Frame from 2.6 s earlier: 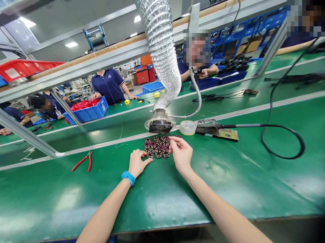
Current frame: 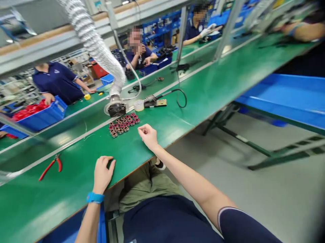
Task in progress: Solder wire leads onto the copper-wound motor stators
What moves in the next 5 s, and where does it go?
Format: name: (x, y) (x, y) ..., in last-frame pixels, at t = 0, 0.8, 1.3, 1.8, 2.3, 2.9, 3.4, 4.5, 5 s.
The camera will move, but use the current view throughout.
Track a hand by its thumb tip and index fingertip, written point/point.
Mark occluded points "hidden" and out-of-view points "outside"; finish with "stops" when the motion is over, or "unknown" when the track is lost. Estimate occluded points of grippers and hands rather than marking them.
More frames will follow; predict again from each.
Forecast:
red-handled cutting pliers: (54, 164) (54, 164) (54, 164) (54, 164) (54, 164) (54, 164) (54, 164) (75, 154) (113, 144)
left hand: (115, 161)/(114, 160) (116, 162)/(114, 158) (117, 160)/(115, 156) (113, 162)/(112, 159) (111, 162)/(111, 161) (113, 159)/(112, 159) (117, 151)/(119, 152) (78, 156)/(76, 154) (115, 147)/(111, 140)
right hand: (139, 130)/(140, 131) (148, 129)/(148, 131) (151, 128)/(153, 130) (150, 128)/(150, 131) (151, 114)/(149, 117) (145, 109)/(146, 114) (133, 114)/(134, 119) (111, 135)/(114, 148) (113, 135)/(118, 148)

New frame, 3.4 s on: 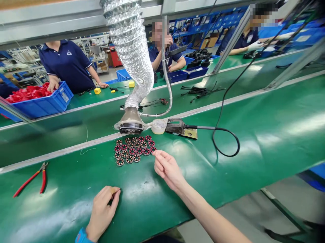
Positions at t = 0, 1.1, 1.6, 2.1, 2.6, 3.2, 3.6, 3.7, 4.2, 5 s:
red-handled cutting pliers: (38, 175) (61, 173) (113, 184) (114, 183) (111, 184) (111, 184) (110, 185) (111, 185) (108, 186) (107, 187)
left hand: (119, 193)/(121, 193) (66, 179)/(65, 172) (117, 189)/(114, 175) (117, 188)/(115, 174) (115, 190)/(114, 175) (114, 191)/(114, 176) (113, 191)/(114, 177) (112, 191)/(113, 177) (112, 191)/(110, 176) (110, 193)/(110, 177)
right hand: (156, 152)/(154, 156) (116, 168)/(116, 188) (118, 171)/(121, 188) (119, 171)/(121, 189) (117, 172)/(121, 193) (115, 173)/(121, 193) (116, 172)/(121, 193) (116, 172)/(121, 193) (116, 172)/(121, 193) (113, 173)/(122, 192)

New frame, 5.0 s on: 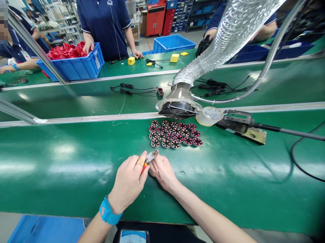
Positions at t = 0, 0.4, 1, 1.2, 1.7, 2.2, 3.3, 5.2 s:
red-handled cutting pliers: (147, 161) (147, 162) (133, 155) (113, 151) (64, 151) (67, 154) stops
left hand: (147, 167)/(147, 153) (147, 168)/(148, 153) (134, 160)/(135, 148) (116, 154)/(114, 145) (81, 147)/(77, 143) (111, 135)/(106, 123) (147, 135)/(147, 137) (151, 98)/(145, 96)

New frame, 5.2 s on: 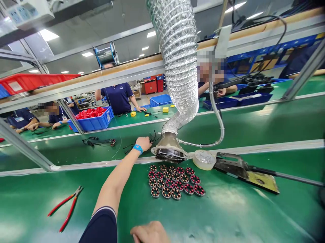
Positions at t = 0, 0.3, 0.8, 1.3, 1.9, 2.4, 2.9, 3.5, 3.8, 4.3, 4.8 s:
red-handled cutting pliers: (70, 204) (70, 204) (70, 204) (72, 207) (63, 209) stops
bundled black lead cable: (134, 145) (118, 163) (103, 214) (83, 242) outside outside outside (55, 240) outside (67, 219) (67, 219)
bundled black lead cable: (134, 146) (118, 165) (105, 217) outside outside outside outside outside outside outside outside
left hand: (152, 144)/(147, 141) (139, 160)/(133, 157) (113, 220)/(100, 214) (78, 209)/(75, 200) (101, 221)/(100, 220) (75, 213)/(79, 213) (104, 236)/(106, 233) (94, 204)/(93, 206) (86, 201)/(85, 202) (112, 233)/(112, 231) (104, 224)/(101, 232)

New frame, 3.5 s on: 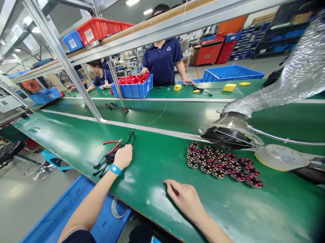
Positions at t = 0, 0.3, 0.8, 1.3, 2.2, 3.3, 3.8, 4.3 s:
bundled black lead cable: (110, 157) (104, 156) (113, 151) stops
bundled black lead cable: (127, 165) (128, 165) (130, 164) (125, 163) hidden (144, 178) stops
soldering iron: outside outside outside outside outside hidden (321, 205) (323, 208)
thin silver solder wire: (164, 111) (164, 111) (164, 111) (164, 111) (164, 111) (161, 97) (158, 98) (169, 153)
left hand: (132, 149)/(130, 150) (127, 145)/(125, 145) (147, 169)/(146, 168) (141, 162)/(137, 166) unknown
right hand: (169, 183)/(165, 184) (169, 183)/(164, 184) (169, 180)/(164, 181) (215, 196)/(204, 194) outside unknown

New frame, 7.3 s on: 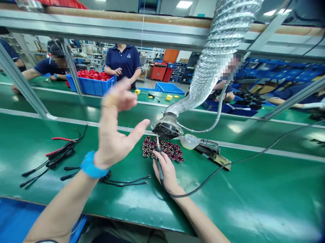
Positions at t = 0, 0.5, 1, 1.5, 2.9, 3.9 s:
copper-wound motor stator: (154, 156) (147, 152) (147, 157) (151, 160) stops
bundled black lead cable: (103, 178) (103, 178) (103, 169) (105, 165) (114, 159) (114, 161)
soldering iron: (159, 164) (151, 156) (151, 158) (159, 162) (164, 159) (181, 166)
thin silver solder wire: (140, 74) (129, 122) (128, 151) (137, 136) (137, 141) (134, 143)
left hand: (140, 125)/(138, 105) (132, 141)/(133, 143) (146, 182)/(143, 177) (151, 160)/(145, 160) (152, 159)/(149, 161) (148, 157)/(146, 159)
right hand: (156, 160)/(153, 151) (150, 154)/(144, 146) (149, 158)/(144, 150) (153, 161)/(152, 151) (154, 157)/(155, 148) (170, 155)/(162, 157)

